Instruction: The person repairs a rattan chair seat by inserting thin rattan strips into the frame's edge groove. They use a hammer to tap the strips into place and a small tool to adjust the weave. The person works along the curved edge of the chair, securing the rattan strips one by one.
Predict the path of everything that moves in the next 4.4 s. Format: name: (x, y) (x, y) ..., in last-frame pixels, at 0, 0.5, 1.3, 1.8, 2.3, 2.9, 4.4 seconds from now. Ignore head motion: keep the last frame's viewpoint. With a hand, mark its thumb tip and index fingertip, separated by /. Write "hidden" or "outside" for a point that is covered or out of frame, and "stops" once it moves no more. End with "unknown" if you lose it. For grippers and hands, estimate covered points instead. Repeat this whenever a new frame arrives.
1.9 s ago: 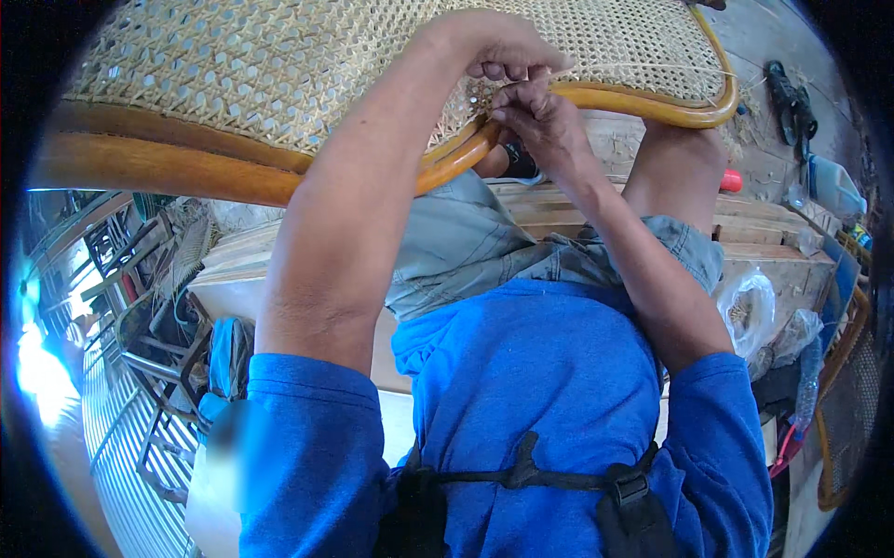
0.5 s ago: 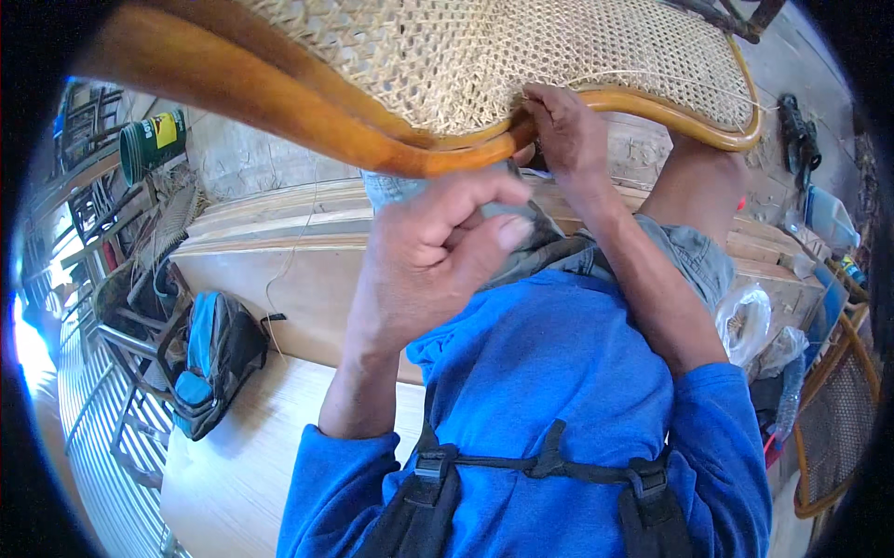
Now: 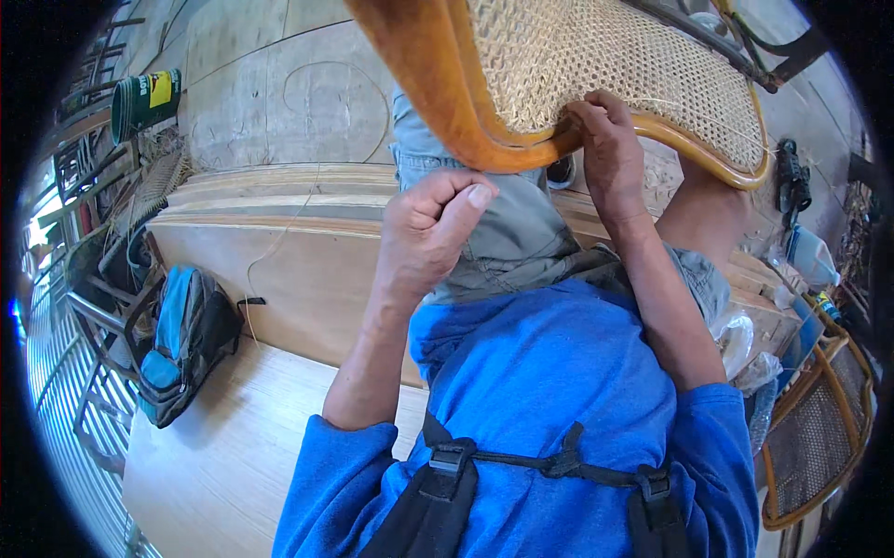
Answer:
long thin rattan strip: hidden hidden hidden hidden hidden (657, 113) (599, 43)
left hand: (483, 193)/(489, 193) (487, 186)/(489, 198) (480, 179)/(486, 196) (481, 181)/(484, 200) (470, 177)/(477, 198) (457, 173)/(465, 196) (524, 45)/(510, 40)
right hand: (579, 124)/(569, 104) (585, 125)/(575, 111) (584, 124)/(578, 110) (585, 123)/(576, 111) (579, 119)/(566, 105) (698, 150)/(702, 136) (604, 225)/(592, 208)

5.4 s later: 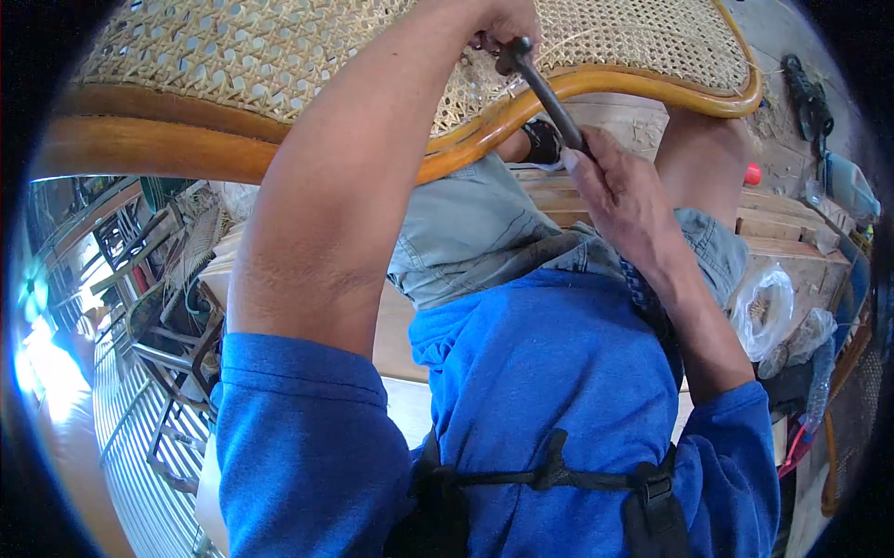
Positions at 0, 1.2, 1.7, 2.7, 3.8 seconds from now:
hammer with blue wrapped handle: (592, 165) (726, 87) (714, 37) (728, 54) (728, 54)
long thin rattan strip: (566, 39) hidden hidden (600, 25) (600, 25)
short thin rattan piece: hidden hidden (559, 91) (593, 131) (603, 150)
left hand: (516, 66)/(502, 66) outside (549, 46)/(585, 68) (525, 76)/(602, 92) (600, 152)/(601, 148)
right hand: (565, 164)/(571, 160) (720, 72)/(726, 63) (718, 21)/(719, 18) (603, 129)/(605, 111) (728, 266)/(721, 255)

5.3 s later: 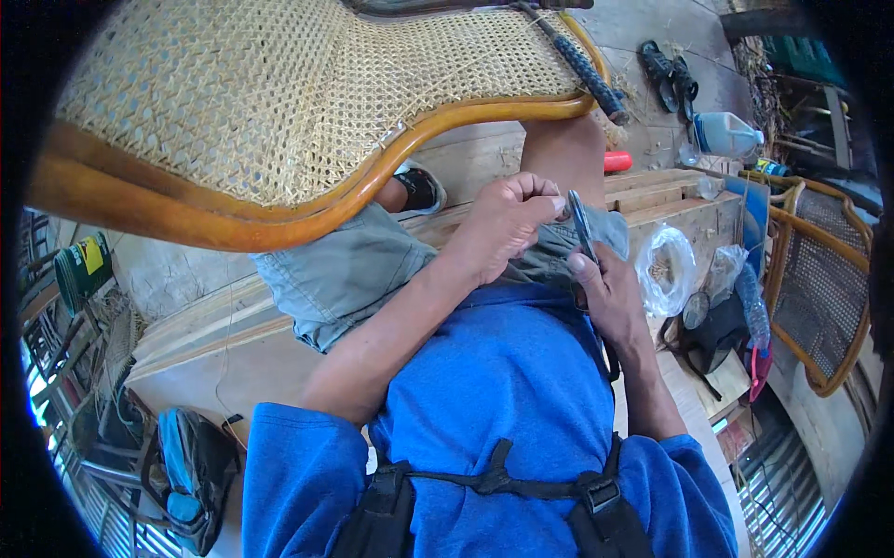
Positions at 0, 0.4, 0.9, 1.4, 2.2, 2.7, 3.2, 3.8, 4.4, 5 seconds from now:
short thin rattan piece: (566, 206) (565, 212) (566, 216) (545, 203) (562, 243) (560, 254) (504, 166) (394, 129) hidden hidden
left hand: (561, 201)/(561, 201) (565, 216)/(564, 210) (567, 224)/(565, 216) (543, 207)/(546, 207) (547, 250)/(543, 242) (540, 259)/(536, 250) (453, 118)/(436, 117) (398, 104)/(395, 107) (370, 101)/(367, 97) (385, 99)/(379, 96)
right hand: (572, 256)/(577, 260) (565, 253)/(574, 255) (565, 253)/(574, 252) (619, 291)/(615, 292) (571, 231)/(560, 237) (558, 241)/(549, 254) (495, 152)/(486, 157) (398, 142)/(395, 136) (381, 140)/(377, 137) (378, 143)/(379, 130)

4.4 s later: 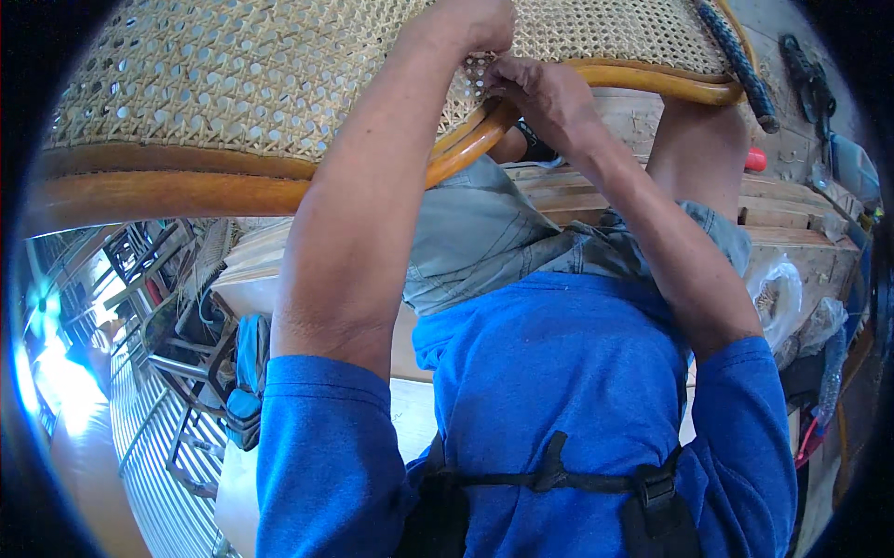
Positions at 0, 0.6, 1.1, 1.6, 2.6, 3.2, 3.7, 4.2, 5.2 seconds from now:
hammer with blue wrapped handle: (733, 54) (733, 54) (733, 54) (733, 54) (733, 54) (756, 61) (679, 187) (576, 183) (574, 191)
long thin rattan strip: hidden hidden (619, 10) (640, 10) (607, 13) (595, 5) (586, 10) (579, 11) (594, 11)
left hand: (486, 42)/(483, 37) (503, 43)/(497, 38) (537, 60)/(535, 60) (557, 57)/(550, 63) (522, 53)/(523, 50) (515, 59)/(515, 51) (516, 55)/(513, 47) (511, 51)/(516, 45) (525, 60)/(524, 52)
right hand: (498, 86)/(494, 82) (495, 89)/(496, 75) (516, 99)/(495, 77) (522, 100)/(504, 83) (519, 100)/(494, 77) (786, 110)/(791, 97) (690, 273)/(696, 260) (614, 244)/(637, 239) (609, 242)/(631, 243)

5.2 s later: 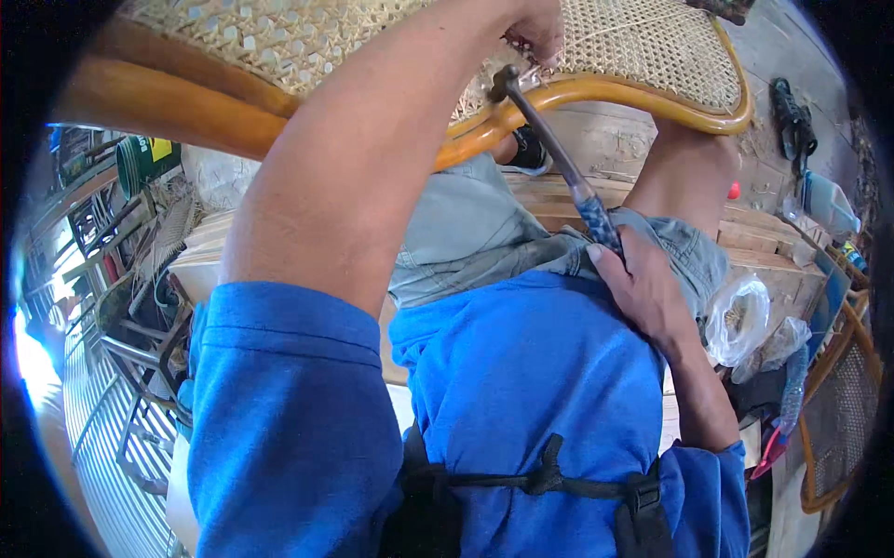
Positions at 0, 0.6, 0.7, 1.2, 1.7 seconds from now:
hammer with blue wrapped handle: (580, 193) (752, 116) (741, 81) (755, 68) (755, 68)
small bunch of short rattan pieces: hidden hidden hidden (592, 110) (589, 169)
left hand: (534, 65)/(532, 59) (536, 43)/(519, 47) (545, 48)/(529, 50) (508, 49)/(606, 84) (527, 73)/(624, 128)
right hand: (600, 247)/(617, 251) (744, 177)/(753, 165) (745, 128)/(750, 120) (741, 105)/(741, 94) (601, 147)/(600, 129)

